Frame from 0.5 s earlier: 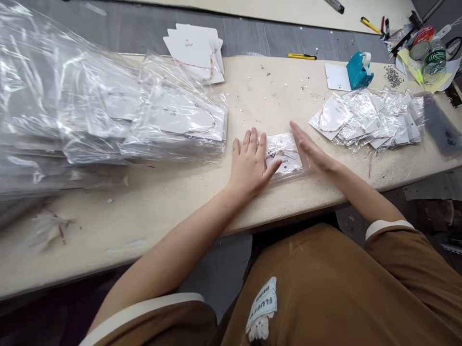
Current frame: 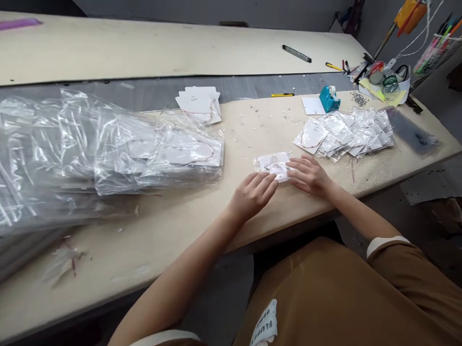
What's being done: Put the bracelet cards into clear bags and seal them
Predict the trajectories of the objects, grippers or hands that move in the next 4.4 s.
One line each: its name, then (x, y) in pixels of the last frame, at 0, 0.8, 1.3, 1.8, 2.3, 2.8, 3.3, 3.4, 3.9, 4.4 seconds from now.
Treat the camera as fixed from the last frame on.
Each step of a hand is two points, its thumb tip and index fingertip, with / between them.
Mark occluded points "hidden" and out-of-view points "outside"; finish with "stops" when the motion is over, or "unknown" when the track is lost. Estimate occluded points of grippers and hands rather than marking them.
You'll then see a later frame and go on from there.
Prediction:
bracelet card in clear bag: (274, 166) (301, 139) stops
clear bag with recycling mark: hidden (411, 134) (409, 131) (306, 150) (259, 172) (267, 189) (276, 192) (275, 191) (254, 167) (263, 169)
white bracelet card: (196, 104) (196, 104) (196, 104) (196, 104) (196, 104) (199, 104) (199, 101) (202, 101) (273, 91) (287, 130)
left hand: (274, 185)/(278, 188) (256, 172)/(260, 167) (263, 173)/(264, 171) (265, 179)/(272, 153) (278, 202)/(282, 194) (298, 225)/(299, 217) (303, 250)/(297, 230) (298, 268)/(304, 232) (278, 174)/(275, 160) (278, 140)/(277, 148)
right hand: (289, 183)/(285, 176) (402, 139)/(407, 134) (425, 123)/(421, 128) (305, 116)/(306, 134) (239, 93)/(237, 94) (208, 107)/(208, 98) (218, 101)/(216, 97) (221, 98)/(218, 93) (295, 93)/(302, 94) (295, 124)/(299, 128)

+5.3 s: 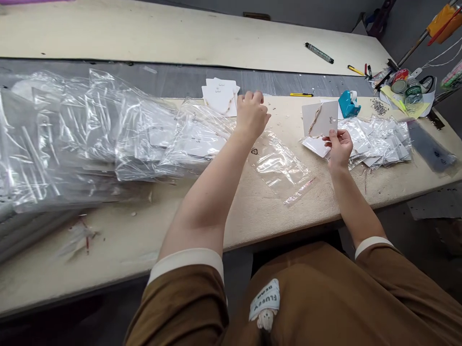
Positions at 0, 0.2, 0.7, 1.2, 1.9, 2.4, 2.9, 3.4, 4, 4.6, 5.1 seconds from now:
clear bag with recycling mark: (280, 169) (280, 169) (270, 172) (271, 175) (291, 175) (292, 175) (307, 150) (329, 156) (304, 115) (311, 165) (305, 161)
white bracelet card: (320, 119) (326, 115) (322, 173) (310, 195) (307, 176) (297, 161) (304, 134) (324, 139) (294, 147) (301, 144) (299, 143)
left hand: (271, 111)/(269, 110) (281, 127)/(275, 134) (294, 184)/(294, 178) (293, 177)/(294, 181) (288, 179)/(303, 167) (286, 164)/(293, 154) (290, 132)/(288, 102) (296, 119)/(290, 107) (279, 48)/(272, 51) (283, 184)/(282, 183) (318, 183)/(325, 166)
right hand: (331, 128)/(333, 134) (335, 127)/(336, 132) (333, 173)/(339, 171) (330, 194)/(330, 196) (321, 175)/(319, 177) (312, 175)/(314, 171) (331, 121)/(336, 126) (336, 97)/(334, 101) (336, 67)/(340, 72) (337, 188)/(330, 191) (318, 194)/(317, 197)

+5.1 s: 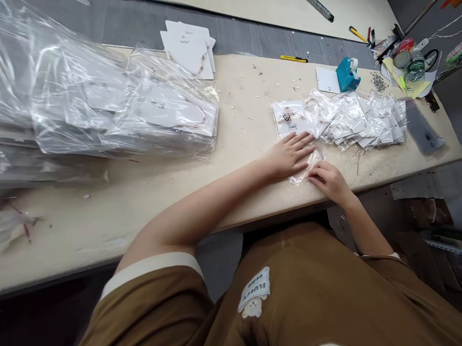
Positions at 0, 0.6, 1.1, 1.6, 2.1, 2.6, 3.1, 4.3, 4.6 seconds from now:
clear bag with recycling mark: (296, 139) (297, 139) (298, 139) (292, 149) (292, 149) (292, 149) (292, 149) (294, 186) (291, 171)
white bracelet card: (290, 118) (290, 119) (291, 119) (286, 127) (286, 127) (286, 127) (286, 127) (286, 161) (286, 162)
left hand: (309, 164)/(317, 147) (308, 165)/(316, 147) (308, 164)/(316, 147) (300, 199)/(308, 172) (303, 198)/(301, 198) (327, 244)/(329, 243) (294, 189)/(292, 191) (285, 246)/(289, 246) (283, 205)/(281, 184)
right hand: (309, 176)/(308, 179) (308, 178)/(309, 180) (349, 232)/(352, 234) (353, 219)/(353, 218) (321, 192)/(318, 187) (326, 231)/(326, 235) (360, 218)/(364, 218) (331, 210)/(328, 215) (331, 182)/(340, 163)

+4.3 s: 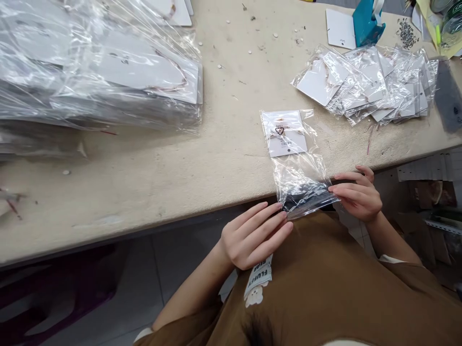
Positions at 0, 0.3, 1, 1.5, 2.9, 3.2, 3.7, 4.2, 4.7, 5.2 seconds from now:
clear bag with recycling mark: (295, 163) (291, 144) (289, 136) (288, 138) (289, 138) (282, 131) (317, 117) (355, 52) stops
white bracelet card: (284, 133) (285, 134) (287, 135) (286, 137) (287, 140) (280, 130) (312, 117) (355, 52) stops
clear bag with recycling mark: hidden hidden hidden hidden hidden hidden hidden (440, 103) (440, 107) (441, 79)
left hand: (284, 228)/(288, 228) (282, 185)/(278, 160) (278, 145)/(254, 104) (273, 151)/(250, 108) (292, 157)/(289, 113) (288, 154)/(293, 159) (258, 122)/(259, 127) (261, 125)/(265, 130) (267, 127)/(270, 132) (280, 136)/(283, 123)
right hand: (335, 192)/(332, 196) (339, 161)/(352, 138) (314, 116)/(319, 96) (314, 117)/(312, 98) (306, 131)/(303, 108) (295, 160)/(291, 155) (354, 91)/(345, 90) (431, 116)/(434, 110) (433, 118)/(427, 123) (455, 45)/(419, 74)

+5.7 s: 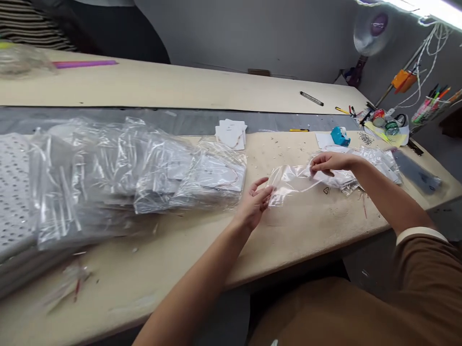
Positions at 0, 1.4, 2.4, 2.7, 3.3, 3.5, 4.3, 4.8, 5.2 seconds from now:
clear bag with recycling mark: (300, 183) (291, 196) (279, 191) (275, 185) (273, 184) (274, 185) (272, 183) (271, 187) (279, 191)
white bracelet card: (230, 135) (305, 173) (338, 198) (322, 211) (313, 226) (313, 226) (305, 195) (298, 197) (295, 187)
left hand: (277, 186)/(269, 179) (261, 179)/(254, 170) (308, 216)/(305, 204) (296, 217)/(294, 203) (290, 202)/(290, 206) (289, 198)/(290, 202) (283, 203)/(295, 185) (292, 200)/(299, 189) (286, 189)/(290, 181)
right hand: (311, 173)/(314, 175) (314, 174)/(319, 170) (342, 205)/(351, 203) (330, 217)/(333, 216) (326, 235)/(326, 239) (327, 235)/(326, 240) (318, 200)/(307, 197) (304, 196)/(294, 191) (308, 193)/(310, 192)

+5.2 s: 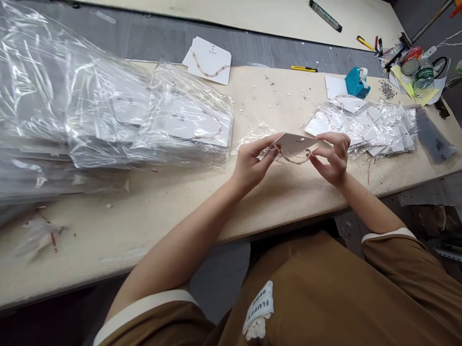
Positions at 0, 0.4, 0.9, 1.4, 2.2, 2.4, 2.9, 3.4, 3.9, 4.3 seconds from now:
clear bag with recycling mark: (274, 149) (290, 155) (310, 93) (298, 171) (295, 167) (294, 168) (297, 179) (301, 197) (300, 201) (294, 179)
white bracelet card: (295, 146) (294, 152) (295, 129) (289, 152) (290, 153) (290, 153) (291, 160) (293, 173) (291, 178) (290, 176)
left hand: (283, 148)/(288, 139) (286, 153)/(293, 143) (313, 22)/(320, 31) (304, 200)/(317, 184) (311, 201)/(322, 181) (307, 230)/(320, 195) (301, 230)/(302, 230) (297, 248)/(301, 248) (289, 244)/(295, 244) (279, 176)/(279, 176)
right hand: (309, 155)/(312, 154) (317, 143)/(324, 145) (344, 49)/(368, 2) (334, 204)/(332, 203) (351, 243)/(356, 244) (353, 232)/(357, 235) (352, 225)/(352, 222) (347, 226)/(355, 224) (327, 226)/(325, 213) (317, 167)/(320, 171)

